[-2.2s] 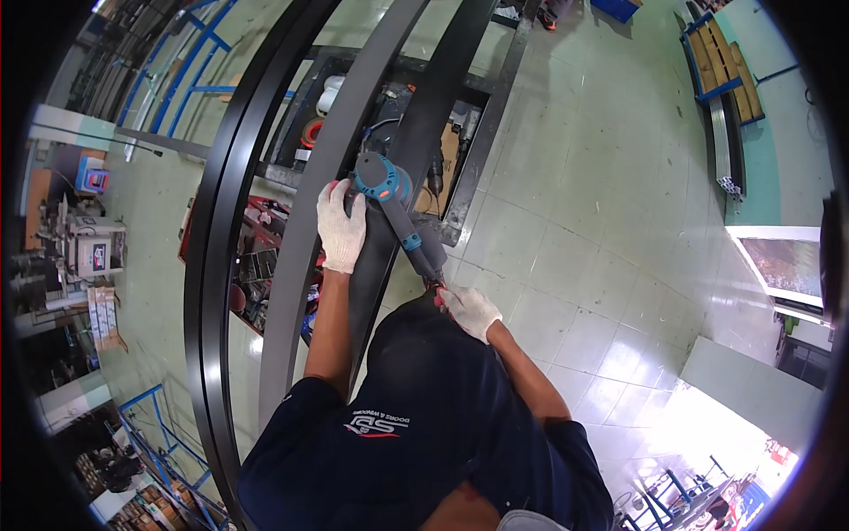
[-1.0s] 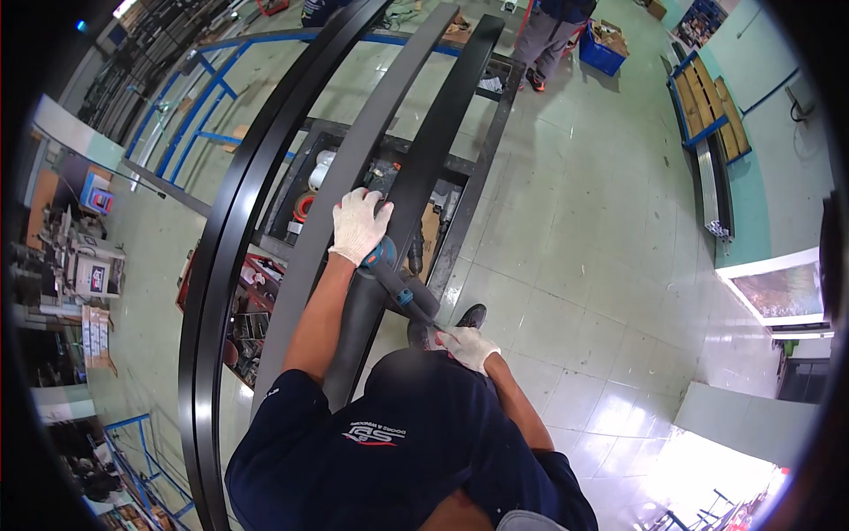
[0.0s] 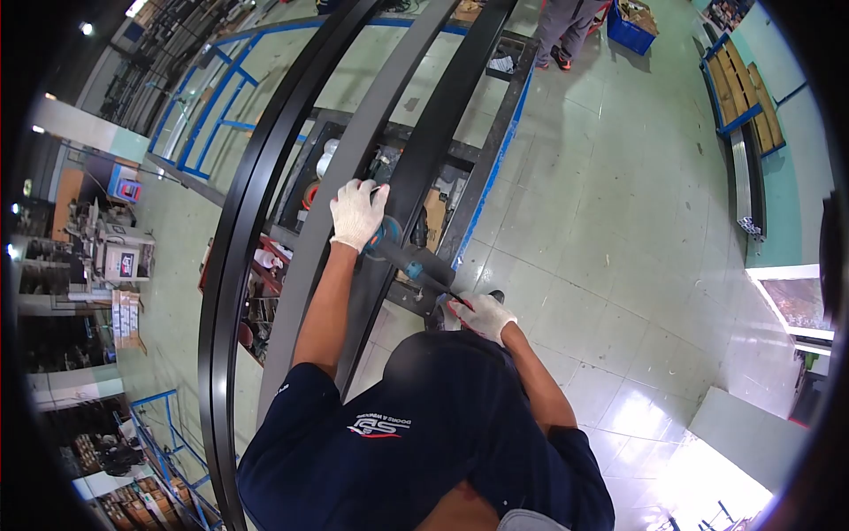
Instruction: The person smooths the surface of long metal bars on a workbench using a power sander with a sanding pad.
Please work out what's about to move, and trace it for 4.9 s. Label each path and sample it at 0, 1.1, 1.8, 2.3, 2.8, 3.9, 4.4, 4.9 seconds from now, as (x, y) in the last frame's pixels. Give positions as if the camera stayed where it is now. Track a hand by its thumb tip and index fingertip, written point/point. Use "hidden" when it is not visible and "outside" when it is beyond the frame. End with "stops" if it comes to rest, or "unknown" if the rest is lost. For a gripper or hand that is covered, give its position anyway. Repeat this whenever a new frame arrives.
teal and gray power sander: (393, 252) (417, 217) (438, 178) (443, 159) (455, 131) (482, 71) (492, 40) (502, 20)
left hand: (385, 190)/(372, 186) (397, 153)/(387, 158) (416, 121)/(409, 131) (425, 106)/(417, 114) (438, 85)/(430, 94) (460, 35)/(452, 44) (471, 12)/(466, 19) outside/(482, 0)
right hand: (452, 302)/(457, 307) (475, 269)/(475, 263) (487, 209)/(499, 220) (490, 190)/(502, 206) (500, 158)/(511, 176) (526, 89)/(530, 106) (531, 55)/(542, 69) (529, 36)/(534, 49)

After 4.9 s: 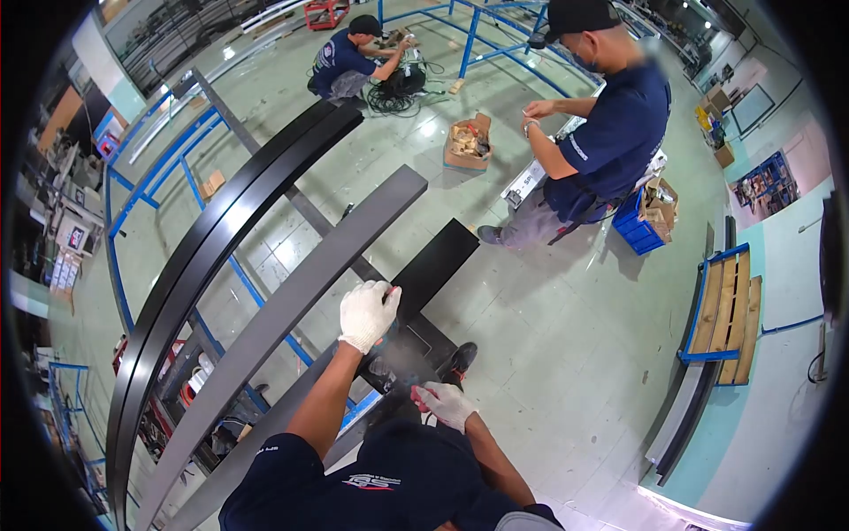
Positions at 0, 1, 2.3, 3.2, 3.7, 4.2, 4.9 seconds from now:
teal and gray power sander: (391, 352) (488, 248) (405, 305) (456, 276) (356, 351) (389, 326) (472, 233)
left hand: (398, 291)/(388, 294) (495, 197)/(479, 203) (417, 256)/(400, 268) (473, 233)/(457, 242) (344, 314)/(335, 327) (385, 281)/(374, 297) (484, 195)/(467, 206)
right hand: (415, 389)/(417, 399) (501, 270)/(503, 293) (397, 313)/(409, 291) (446, 280)/(462, 269) (345, 375)/(357, 345) (383, 343)/(393, 317) (464, 240)/(478, 222)

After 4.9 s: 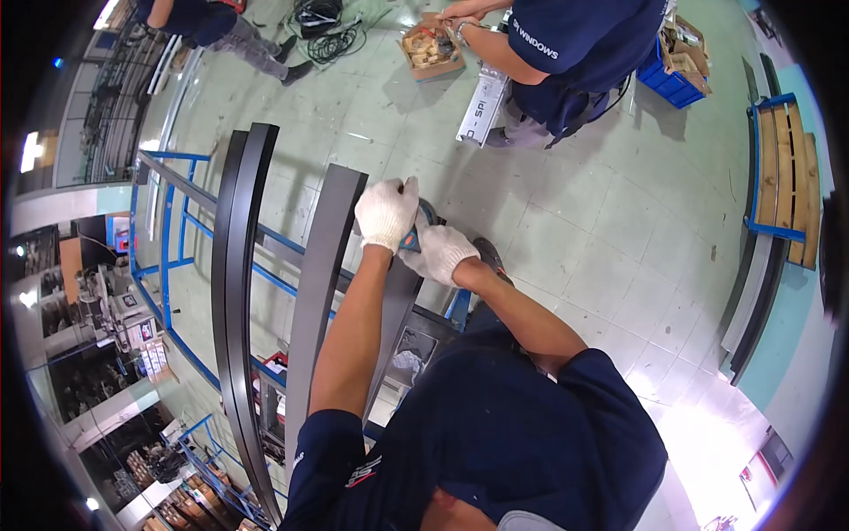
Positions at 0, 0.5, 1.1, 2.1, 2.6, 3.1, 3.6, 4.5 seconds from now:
teal and gray power sander: (417, 234) (366, 337) (347, 370) (415, 273) (356, 382) (344, 397) (412, 271) (354, 403)
left hand: (412, 180)/(402, 198) (346, 302)/(344, 313) (320, 343)/(325, 350) (410, 215)/(401, 234) (328, 357)/(334, 368) (317, 377)/(326, 385) (377, 217)/(380, 227) (319, 375)/(327, 380)
right hand: (405, 255)/(424, 210) (359, 362)/(364, 318) (351, 393)/(346, 357) (408, 289)/(422, 239) (361, 405)/(350, 366) (351, 417)/(338, 382) (399, 273)/(400, 250) (355, 412)/(356, 393)

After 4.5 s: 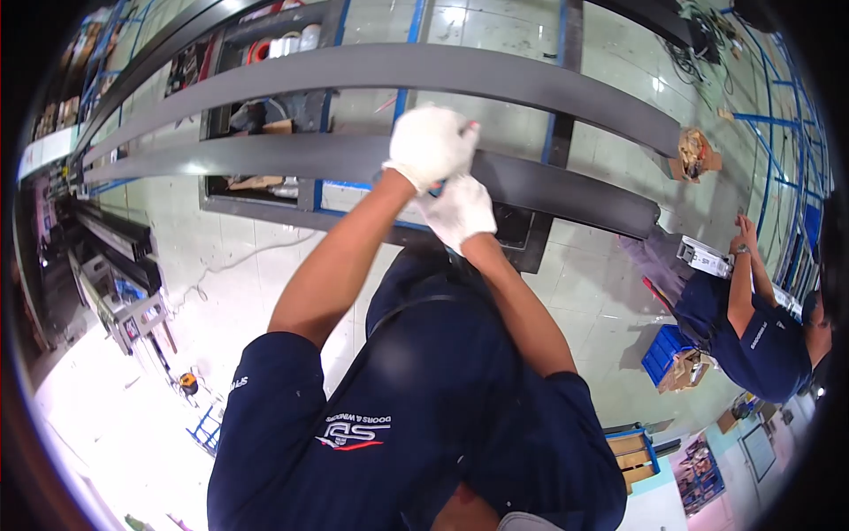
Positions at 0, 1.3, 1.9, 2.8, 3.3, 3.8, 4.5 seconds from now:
teal and gray power sander: (435, 190) (651, 260) (482, 196) (598, 232) (657, 251) (525, 187) (613, 232)
left hand: (476, 129)/(457, 137) (701, 227)/(689, 217) (486, 125)/(480, 117) (640, 188)/(624, 181) (702, 212)/(685, 202) (537, 113)/(533, 122) (651, 184)/(636, 182)
right hand: (417, 193)/(439, 181) (657, 238)/(675, 212) (456, 178)/(480, 125) (598, 219)/(615, 183) (669, 228)/(676, 207) (510, 177)/(540, 130) (608, 219)/(636, 188)

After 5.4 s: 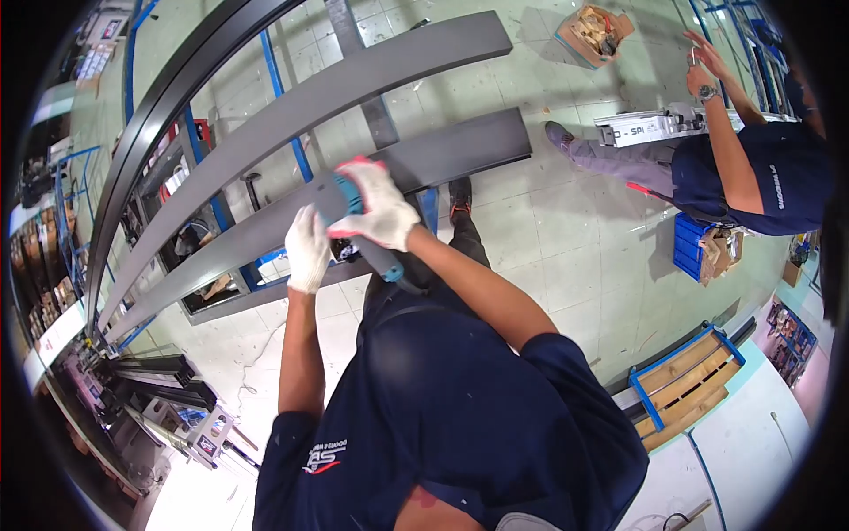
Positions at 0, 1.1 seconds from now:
teal and gray power sander: (356, 223) (553, 175)
left hand: (316, 216)/(315, 205) (524, 177)/(509, 138)
right hand: (336, 231)/(341, 171) (554, 169)/(541, 118)

